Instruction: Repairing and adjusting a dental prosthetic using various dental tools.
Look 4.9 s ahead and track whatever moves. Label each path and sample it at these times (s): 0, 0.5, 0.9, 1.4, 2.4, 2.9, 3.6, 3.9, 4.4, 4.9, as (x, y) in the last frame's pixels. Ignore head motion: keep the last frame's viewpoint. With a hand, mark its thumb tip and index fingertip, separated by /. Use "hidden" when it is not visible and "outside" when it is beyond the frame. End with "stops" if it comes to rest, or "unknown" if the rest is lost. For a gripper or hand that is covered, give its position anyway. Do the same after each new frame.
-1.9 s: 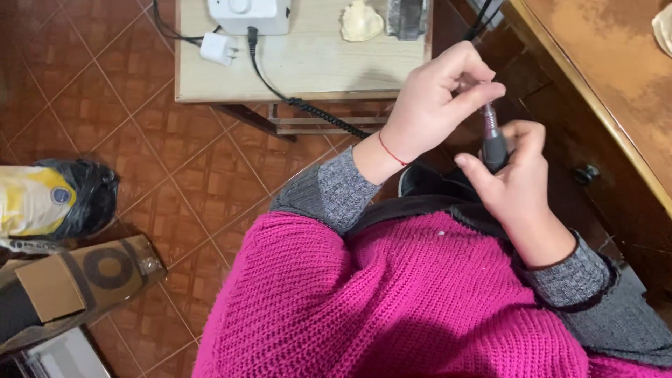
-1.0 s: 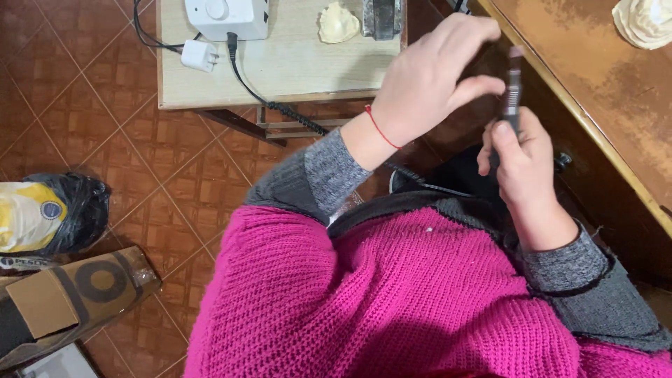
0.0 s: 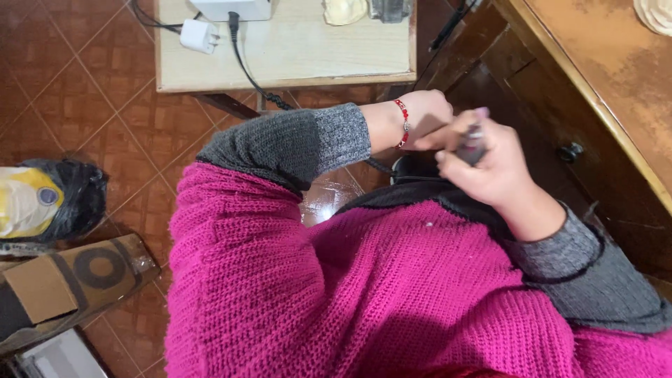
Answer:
rotary dental handpiece with pink bur: (472, 147) (517, 135) (536, 139) (561, 162) (588, 182) (629, 176) (628, 157) (625, 155) (617, 156) (602, 158)
small artificial tooth: hidden hidden hidden hidden hidden (620, 128) (577, 131) (569, 134) (576, 131) (560, 133)
right hand: (443, 157)/(448, 148) (495, 136)/(494, 121) (514, 141)/(506, 143) (545, 152)/(530, 159) (569, 168)/(550, 172) (596, 154)/(588, 148) (584, 137)/(571, 133) (572, 140)/(564, 138) (573, 140)/(562, 137) (562, 139)/(557, 136)

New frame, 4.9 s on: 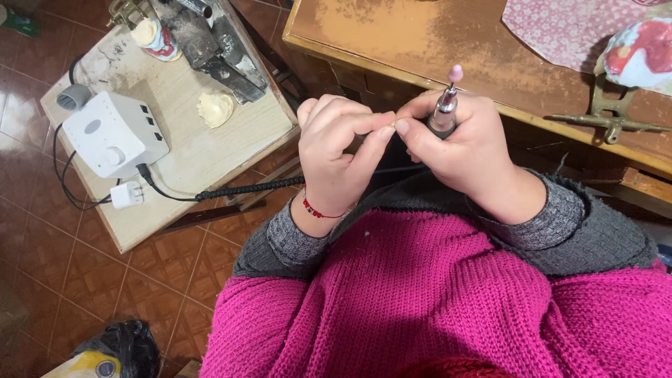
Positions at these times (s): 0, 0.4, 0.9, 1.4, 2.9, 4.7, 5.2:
rotary dental handpiece with pink bur: (442, 121) (447, 121) (444, 129) (448, 125) (458, 94) (394, 63) (409, 49)
small artificial tooth: (393, 125) (401, 126) (400, 126) (399, 127) (422, 182) (389, 153) (398, 145)
left hand: (395, 127)/(387, 121) (393, 130)/(393, 122) (396, 126)/(392, 124) (396, 130)/(392, 122) (414, 186)/(418, 180) (383, 154)/(388, 146) (392, 151)/(397, 144)
right hand: (402, 126)/(400, 124) (407, 129)/(406, 125) (408, 125)/(406, 128) (410, 126)/(407, 130) (444, 85)/(428, 73) outside (398, 64)/(385, 65)

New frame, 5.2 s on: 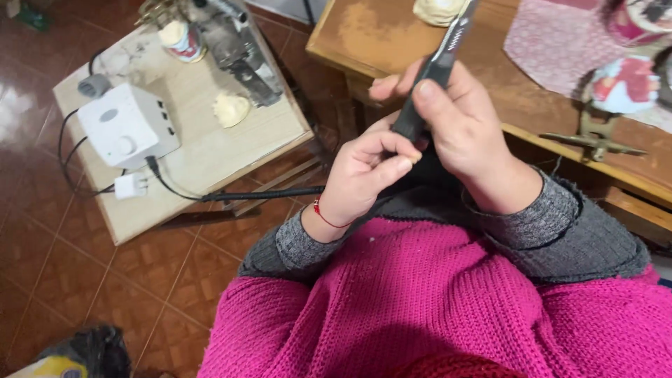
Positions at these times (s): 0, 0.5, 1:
rotary dental handpiece with pink bur: (434, 76) (397, 126) (412, 125)
small artificial tooth: (414, 160) (348, 131) (374, 128)
left hand: (407, 165)/(412, 158) (348, 131)/(339, 126) (368, 132)/(365, 121)
right hand: (426, 86)/(411, 87) (378, 139)/(372, 105) (382, 129)/(377, 130)

